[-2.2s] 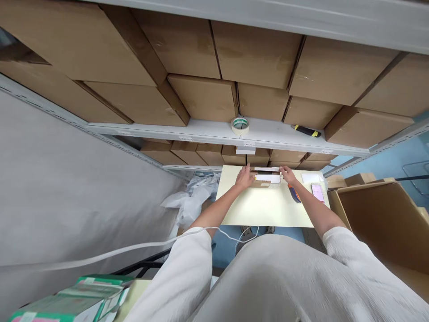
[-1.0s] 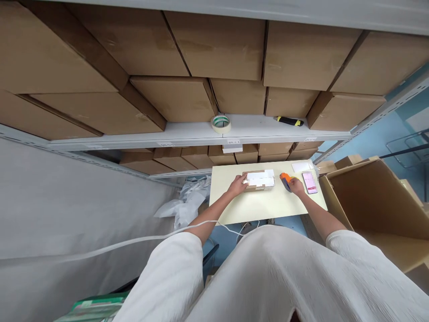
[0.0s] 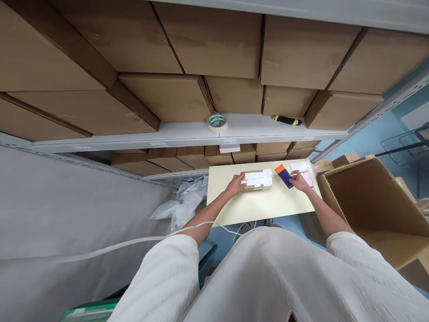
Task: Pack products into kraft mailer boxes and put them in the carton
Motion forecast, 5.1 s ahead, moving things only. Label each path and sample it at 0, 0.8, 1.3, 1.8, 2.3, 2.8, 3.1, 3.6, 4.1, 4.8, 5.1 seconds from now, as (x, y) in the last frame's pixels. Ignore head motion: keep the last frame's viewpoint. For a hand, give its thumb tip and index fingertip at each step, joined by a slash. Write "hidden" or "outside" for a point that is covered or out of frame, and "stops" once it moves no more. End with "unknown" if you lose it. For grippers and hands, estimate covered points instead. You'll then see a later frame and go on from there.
orange and blue tape dispenser: (277, 177) (260, 172) (262, 172) (262, 173) (261, 173) (259, 174) stops
left hand: (245, 184)/(245, 173) (246, 184)/(245, 173) (243, 173)/(246, 171) (251, 173)/(247, 171) (251, 177)/(245, 170) (243, 176)/(234, 168) (237, 174)/(227, 168) (233, 180)/(224, 175) (237, 181)/(230, 178) (241, 182)/(234, 178) (242, 183)/(238, 177)

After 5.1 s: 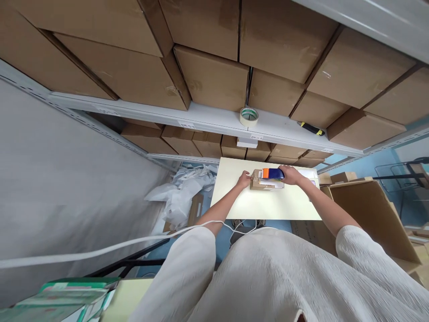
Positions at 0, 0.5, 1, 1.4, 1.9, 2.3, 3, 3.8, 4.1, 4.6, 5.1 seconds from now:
orange and blue tape dispenser: (273, 174) (274, 175) (278, 177) (277, 176) (281, 177) (291, 178) (306, 181) (304, 182) (298, 181) (294, 179) (300, 181)
left hand: (253, 180)/(250, 174) (262, 190)/(261, 167) (260, 189)/(261, 167) (260, 189)/(261, 167) (259, 189)/(260, 169) stops
right hand: (280, 179)/(278, 173) (280, 179)/(277, 171) (277, 185)/(278, 174) (279, 182)/(275, 172) (284, 181)/(278, 174) (297, 182)/(289, 176) (313, 187)/(307, 181) (310, 187)/(305, 182) (305, 186)/(298, 179) (294, 185)/(292, 179) (296, 182)/(299, 182)

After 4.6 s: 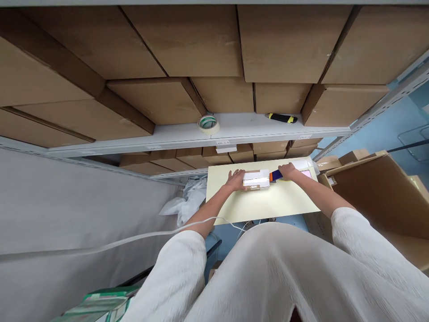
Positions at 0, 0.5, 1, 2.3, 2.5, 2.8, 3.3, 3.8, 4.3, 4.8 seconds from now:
orange and blue tape dispenser: (278, 174) (287, 175) (286, 177) (289, 183) (289, 183) (285, 179) (283, 174) (246, 128) (248, 124) (248, 124)
left hand: (246, 190)/(247, 172) (246, 190)/(246, 172) (246, 191)/(246, 172) (246, 195)/(250, 177) (243, 194)/(246, 176) (239, 195)/(244, 179) (240, 194)/(246, 181) (241, 192)/(246, 183) (251, 187)/(257, 183) (275, 188)/(282, 186)
right hand: (283, 180)/(281, 174) (285, 176)/(291, 175) (287, 182)/(290, 178) (263, 176)/(270, 167) (270, 176)/(276, 168) (285, 182)/(289, 179) (286, 179)/(286, 176) (252, 132)/(252, 125) (268, 163)/(265, 157) (317, 173)/(314, 171)

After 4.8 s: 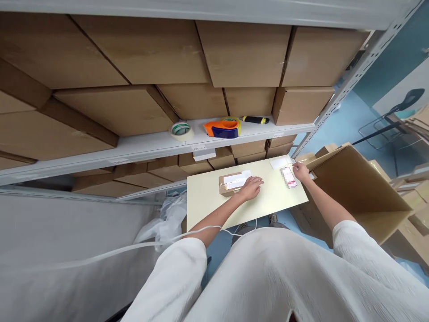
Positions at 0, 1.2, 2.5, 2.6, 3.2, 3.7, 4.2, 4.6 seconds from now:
left hand: (257, 187)/(264, 184) (270, 182)/(275, 178) (279, 161)/(277, 158) stops
right hand: (294, 168)/(292, 166) (278, 168)/(276, 163) (285, 157)/(281, 155) (285, 157)/(281, 154) (281, 157)/(278, 156) (279, 156)/(278, 153) (279, 157)/(278, 159) (279, 158)/(279, 159)

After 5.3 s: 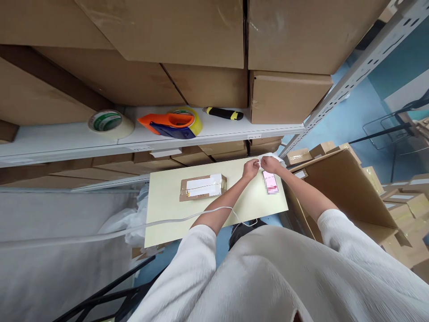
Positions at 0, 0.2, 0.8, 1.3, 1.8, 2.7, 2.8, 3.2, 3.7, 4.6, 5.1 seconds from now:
white shipping label: (261, 160) (259, 162) (254, 163) (248, 162) (246, 167) (200, 191) (201, 189) (203, 187) stops
white label backing paper: hidden (269, 156) (271, 160) (268, 161) (264, 165) stops
left hand: (257, 167)/(260, 162) (254, 167)/(256, 161) (244, 169)/(245, 162) (242, 169)/(242, 161) (241, 171)/(235, 163) (185, 189)/(184, 186) (188, 191)/(185, 186) (191, 191)/(185, 182) (191, 192)/(184, 186) (193, 194)/(195, 186) (202, 203)/(199, 184)
right hand: (264, 164)/(262, 165) (269, 162)/(267, 162) (281, 161)/(281, 160) (285, 162)/(283, 162) (255, 171)/(255, 165) (216, 186)/(214, 183) (216, 187)/(214, 182) (216, 185)/(216, 174) (217, 185)/(216, 174) (213, 189)/(211, 181) (203, 201)/(211, 181)

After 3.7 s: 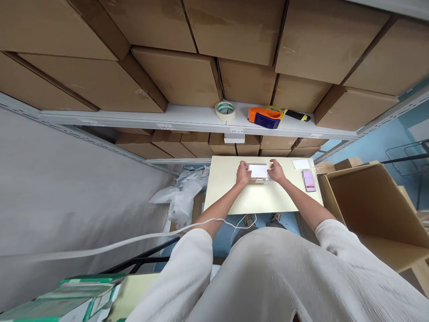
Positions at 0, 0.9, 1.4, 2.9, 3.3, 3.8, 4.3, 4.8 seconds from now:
small kraft mailer box: (259, 175) (259, 174) (259, 175) (258, 175) (259, 178) (289, 190) (343, 212) (389, 214)
white shipping label: (259, 171) (259, 172) (260, 172) (258, 172) (259, 177) (291, 189) (349, 213) (394, 217)
left hand: (251, 172)/(247, 166) (252, 174)/(254, 168) (256, 183)/(255, 167) unknown
right hand: (270, 170)/(269, 162) (267, 173)/(265, 167) (259, 181)/(264, 167) (264, 184)/(269, 163) (264, 190)/(263, 168) (289, 204)/(296, 181) (340, 225)/(356, 209) (377, 219)/(400, 225)

